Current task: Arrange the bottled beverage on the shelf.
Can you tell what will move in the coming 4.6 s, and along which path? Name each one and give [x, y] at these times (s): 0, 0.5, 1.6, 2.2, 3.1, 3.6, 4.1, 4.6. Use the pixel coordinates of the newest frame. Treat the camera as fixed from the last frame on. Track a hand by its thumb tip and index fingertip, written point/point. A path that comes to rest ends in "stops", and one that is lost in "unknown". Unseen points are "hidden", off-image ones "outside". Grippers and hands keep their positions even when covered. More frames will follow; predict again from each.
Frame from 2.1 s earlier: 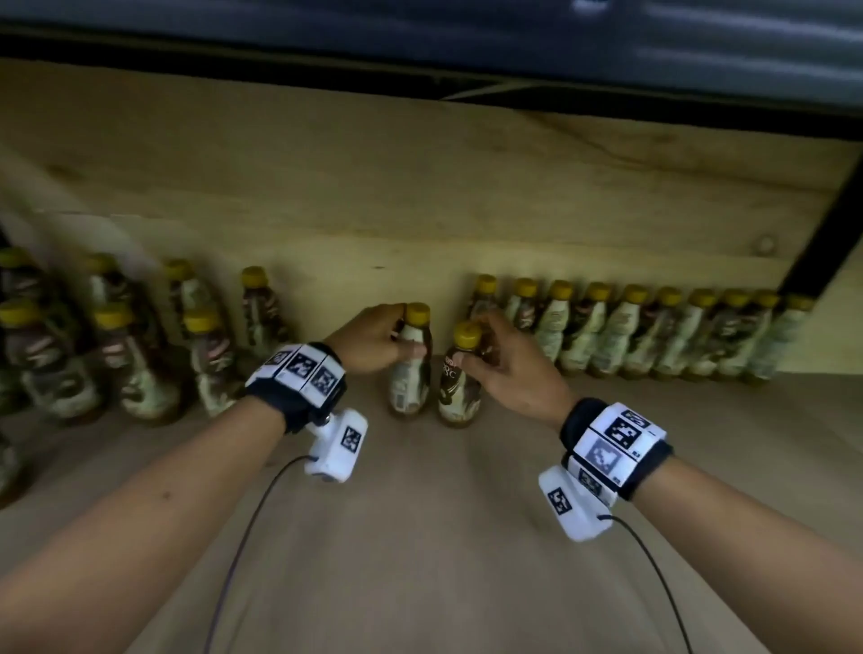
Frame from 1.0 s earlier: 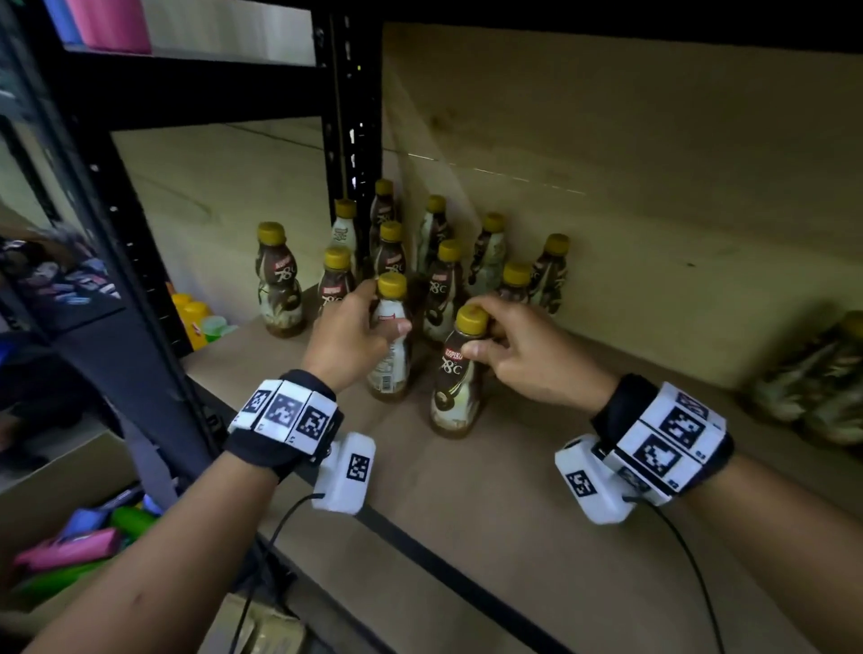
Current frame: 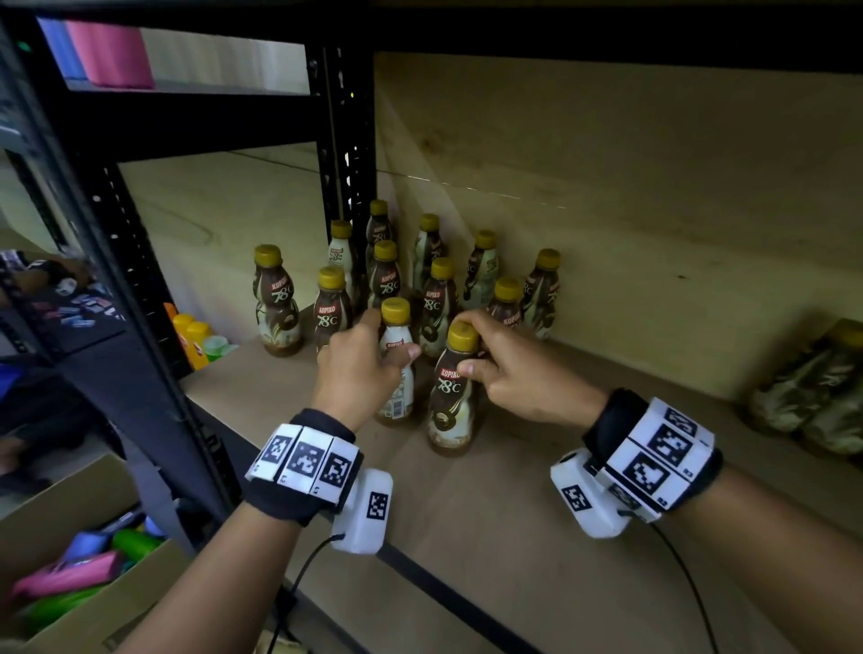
yellow-capped coffee bottle: hidden hidden [826, 381] [653, 329] [617, 312] [624, 303] stops
yellow-capped coffee bottle: hidden hidden outside [789, 368] [701, 343] [706, 335] [710, 328] [710, 328]
yellow-capped coffee bottle: outside outside outside outside outside outside outside [676, 384]
yellow-capped coffee bottle: outside outside outside outside outside outside outside [752, 411]
left hand: [417, 341]/[389, 327] [418, 343]/[396, 324] outside/[844, 363] [676, 326]/[654, 302] [625, 344]/[601, 317] [834, 278]/[844, 265] outside [692, 354]/[689, 348]
right hand: [454, 363]/[446, 328] [451, 369]/[450, 345] outside [760, 336]/[775, 342] [689, 321]/[704, 317] outside outside [708, 368]/[703, 369]

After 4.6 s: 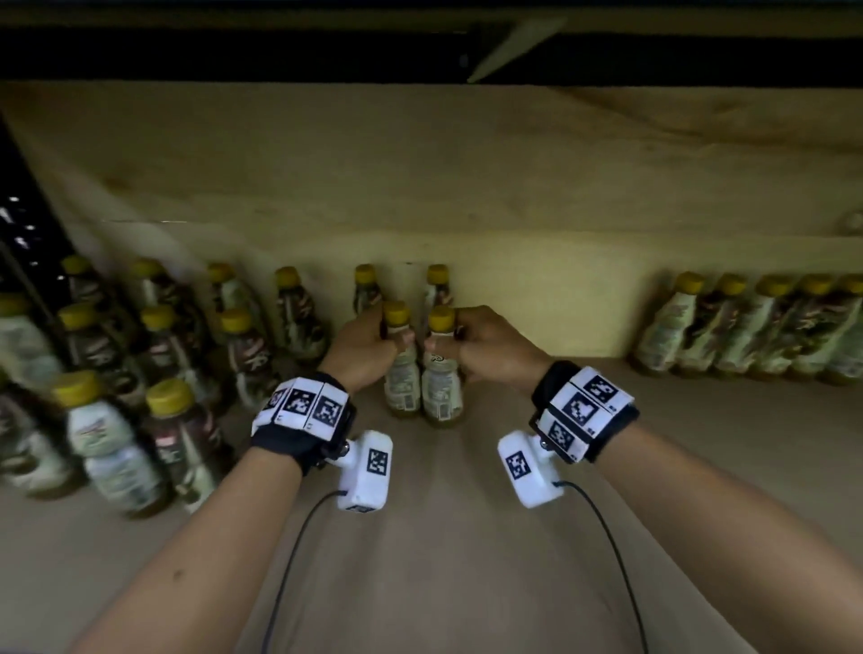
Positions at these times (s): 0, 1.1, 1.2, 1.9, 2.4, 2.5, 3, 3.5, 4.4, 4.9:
yellow-capped coffee bottle: [401, 361] [355, 367] [357, 366] [365, 359] stops
yellow-capped coffee bottle: [441, 367] [421, 365] [422, 365] [425, 360] stops
yellow-capped coffee bottle: [669, 324] [669, 324] [669, 324] [669, 324] [684, 328] [675, 331] [560, 393] [325, 453] [314, 463] [317, 461]
yellow-capped coffee bottle: [709, 325] [709, 325] [709, 325] [707, 320] [706, 317] [698, 325] [609, 402] [383, 450] [408, 462] [409, 467]
left hand: [415, 330]/[414, 325] [364, 336]/[362, 321] [366, 336]/[362, 322] [611, 274]/[592, 242] [695, 311]/[687, 292] [688, 312]/[675, 292] [583, 366]/[570, 343] [337, 423]/[340, 384] [325, 435]/[325, 409] [330, 437]/[326, 401]
right hand: [425, 338]/[427, 339] [415, 332]/[432, 325] [413, 332]/[432, 325] [684, 264]/[685, 252] [710, 317]/[720, 290] [704, 329]/[714, 311] [590, 392]/[611, 378] [351, 451]/[381, 424] [384, 457]/[421, 435] [382, 460]/[419, 439]

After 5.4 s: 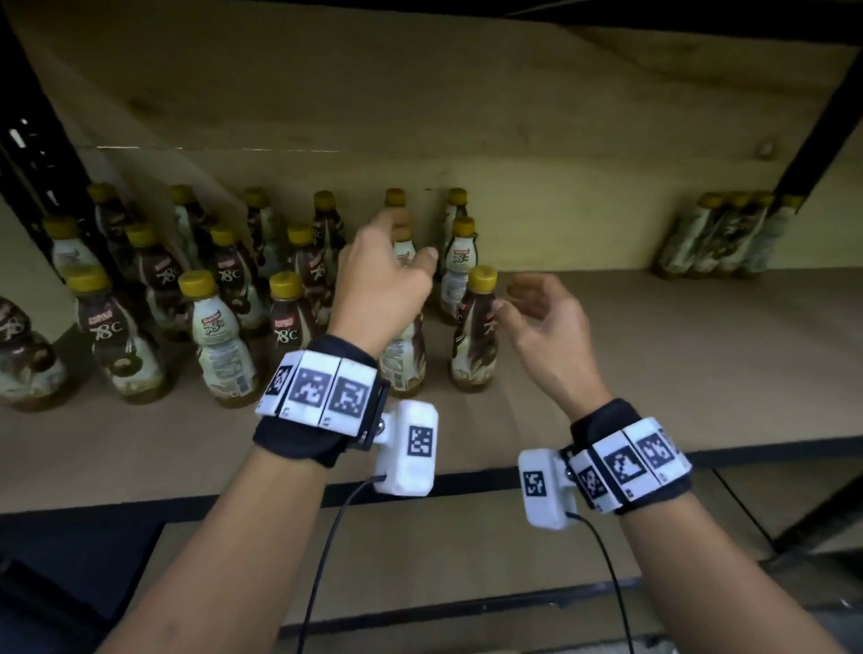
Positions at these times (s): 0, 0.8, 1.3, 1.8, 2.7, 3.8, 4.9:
yellow-capped coffee bottle: [689, 236] [689, 236] [688, 237] [569, 237] [518, 235] hidden [531, 211]
yellow-capped coffee bottle: [717, 236] [717, 236] [716, 240] [632, 237] [563, 237] hidden [585, 212]
yellow-capped coffee bottle: [742, 236] [742, 236] [742, 236] [742, 236] [742, 236] [741, 233] [548, 271]
yellow-capped coffee bottle: [770, 236] [770, 236] [770, 236] [770, 236] [770, 236] [763, 239] [580, 270]
left hand: [432, 243]/[410, 207] [716, 249]/[705, 244] [728, 217]/[698, 206] [587, 209]/[572, 201] [523, 212]/[503, 203] [789, 211]/[738, 217] [568, 240]/[546, 237]
right hand: [494, 300]/[514, 277] [775, 223]/[778, 228] [730, 213]/[731, 194] [635, 218]/[642, 209] [564, 219]/[576, 195] [775, 217]/[791, 214] [591, 260]/[578, 244]

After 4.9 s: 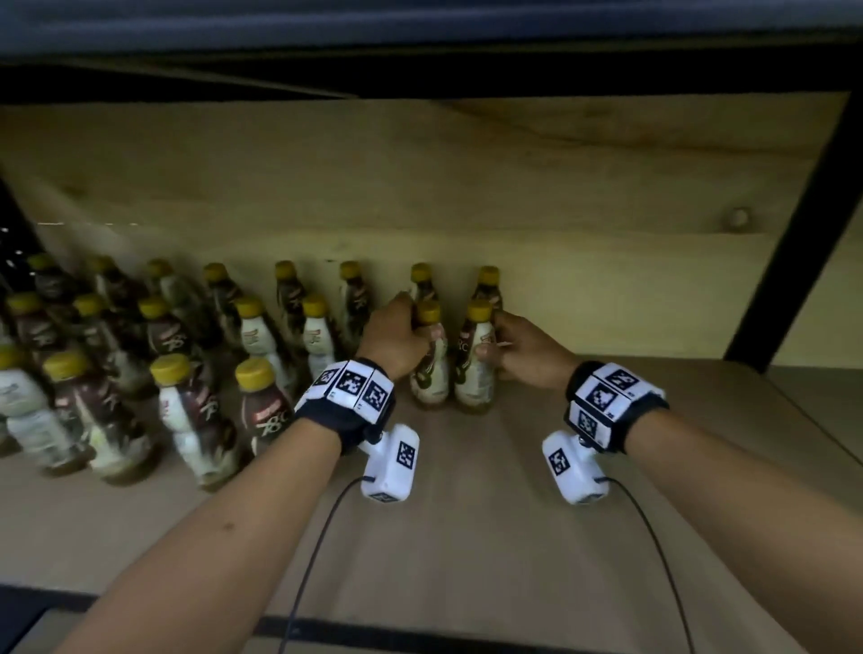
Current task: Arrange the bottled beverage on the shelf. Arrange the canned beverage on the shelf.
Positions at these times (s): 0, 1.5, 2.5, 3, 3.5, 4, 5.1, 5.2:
yellow-capped coffee bottle: [430, 356] [407, 359] hidden hidden hidden hidden hidden hidden
gold drink can: hidden hidden hidden [193, 484] [193, 484] [193, 484] [118, 537] [120, 536]
gold drink can: hidden hidden hidden [216, 483] [216, 483] [216, 483] [147, 534] [148, 532]
left hand: [439, 325]/[419, 320] [425, 347]/[402, 310] outside [280, 568]/[284, 561] outside/[212, 653] [163, 550]/[167, 535] [123, 531]/[115, 493] [123, 528]/[118, 492]
right hand: [470, 349]/[469, 328] [475, 355]/[495, 326] outside [307, 583]/[318, 561] outside [201, 525]/[208, 520] [112, 545]/[130, 495] [114, 503]/[142, 473]

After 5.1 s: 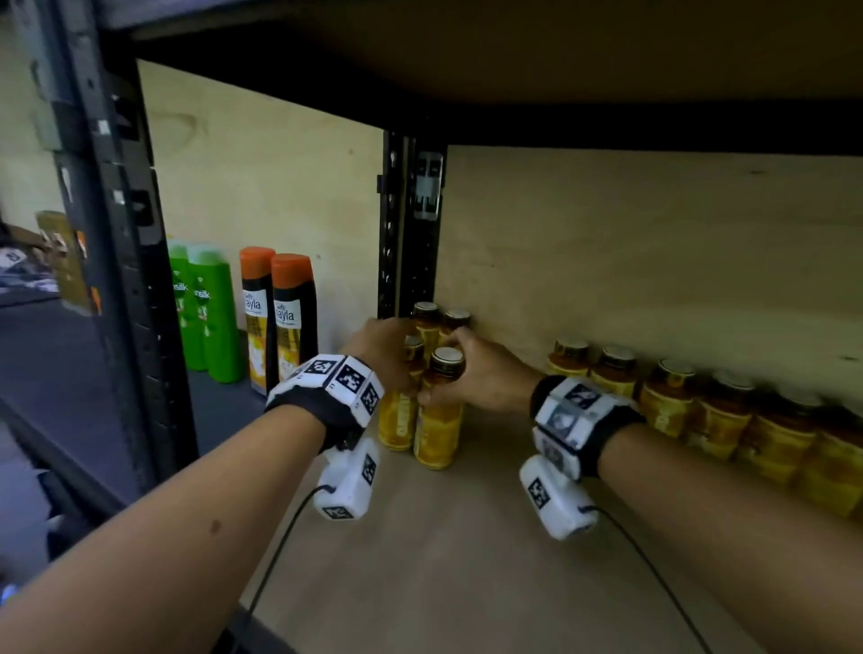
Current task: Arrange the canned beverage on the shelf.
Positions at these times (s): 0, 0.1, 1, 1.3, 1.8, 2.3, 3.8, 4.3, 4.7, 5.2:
gold drink can: [426, 326] [426, 326] [426, 326] [425, 328] [439, 341] stops
gold drink can: [457, 326] [457, 332] [493, 377] [484, 393] [493, 378] [490, 380] [498, 360] stops
gold drink can: [399, 402] [400, 402] [400, 401] [403, 404] [402, 401] [404, 403] [400, 390] [403, 378] stops
gold drink can: [440, 411] [441, 410] [441, 410] [441, 410] [441, 410] [441, 410] [461, 412] [471, 384] stops
gold drink can: [569, 361] [569, 361] [569, 361] [569, 361] [569, 361] [569, 361] [569, 361] [597, 421] [573, 450] [355, 448]
gold drink can: [614, 373] [614, 373] [614, 373] [614, 373] [614, 373] [614, 373] [614, 373] [643, 452] [635, 461] [423, 462]
left hand: [417, 390]/[412, 336] [416, 386]/[415, 336] [415, 390]/[415, 338] [413, 379]/[414, 338] [413, 384]/[412, 335] [415, 391]/[411, 336] [414, 376]/[408, 321] [583, 359]/[563, 324] [596, 415]/[569, 379] [384, 404]/[358, 389]
right hand: [415, 394]/[435, 341] [439, 326]/[459, 315] [441, 325]/[462, 291] [412, 341]/[427, 311] [478, 354]/[504, 318] [484, 346]/[481, 299] [435, 378]/[479, 346] [616, 419]/[611, 372] [613, 475]/[628, 443] [393, 413]/[417, 395]

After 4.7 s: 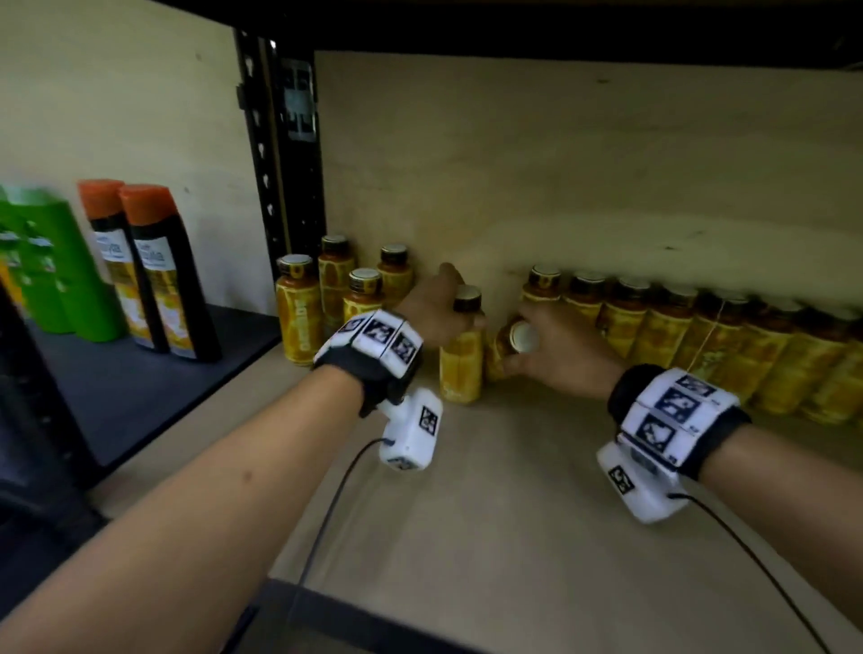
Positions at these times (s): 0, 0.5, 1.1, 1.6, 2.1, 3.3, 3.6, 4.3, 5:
gold drink can: [461, 351] [242, 379] [229, 375] [212, 374] [215, 370] [207, 356] stops
gold drink can: [510, 351] [318, 377] [329, 386] [319, 386] [315, 387] [303, 380] stops
gold drink can: [541, 287] [541, 287] [541, 287] [541, 287] [541, 287] [541, 287] [541, 287] [552, 323] [460, 301]
gold drink can: [583, 297] [583, 297] [583, 297] [583, 297] [583, 297] [583, 297] [583, 297] [592, 327] [509, 311]
left hand: [479, 318]/[457, 290] [273, 331]/[245, 321] [252, 324]/[235, 301] [230, 331]/[221, 294] [231, 326]/[214, 300] [311, 337]/[292, 305] [550, 379]/[525, 370] [565, 308]/[522, 259] [464, 300]/[433, 268]
right hand: [492, 365]/[505, 337] [280, 335]/[306, 318] [288, 343]/[315, 313] [284, 345]/[308, 320] [274, 343]/[306, 323] [416, 340]/[426, 321] [685, 377]/[665, 385] [592, 301]/[593, 276] [504, 307]/[512, 257]

